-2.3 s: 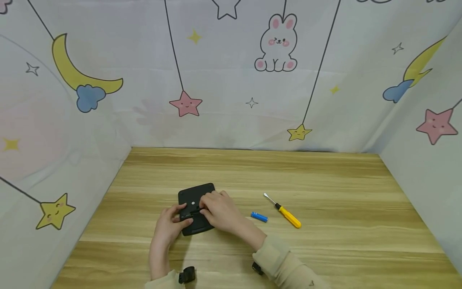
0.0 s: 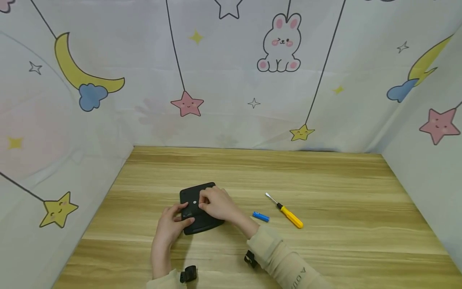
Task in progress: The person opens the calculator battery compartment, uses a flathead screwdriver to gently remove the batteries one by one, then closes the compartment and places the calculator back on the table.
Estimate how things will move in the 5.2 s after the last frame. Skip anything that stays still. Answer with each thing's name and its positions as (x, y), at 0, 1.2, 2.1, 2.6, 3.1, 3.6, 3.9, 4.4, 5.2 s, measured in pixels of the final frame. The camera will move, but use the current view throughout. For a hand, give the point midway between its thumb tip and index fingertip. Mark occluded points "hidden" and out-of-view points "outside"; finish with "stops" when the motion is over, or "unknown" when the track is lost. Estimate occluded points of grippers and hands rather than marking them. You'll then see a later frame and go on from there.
right hand: (197, 205) (196, 206) (195, 206) (198, 206) (198, 207) (205, 203) (211, 202) stops

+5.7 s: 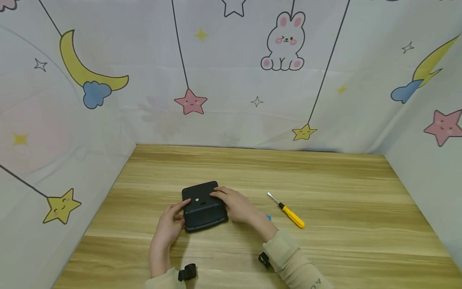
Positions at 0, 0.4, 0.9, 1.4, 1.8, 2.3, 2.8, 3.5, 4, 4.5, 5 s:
black desktop calculator: (204, 206) (203, 206) (203, 204) (202, 204) (203, 202) (204, 198) stops
left hand: (183, 209) (183, 206) (182, 204) (183, 201) (183, 200) (182, 197) (182, 195) (179, 193) stops
right hand: (214, 197) (215, 196) (216, 195) (216, 193) (216, 191) (217, 189) stops

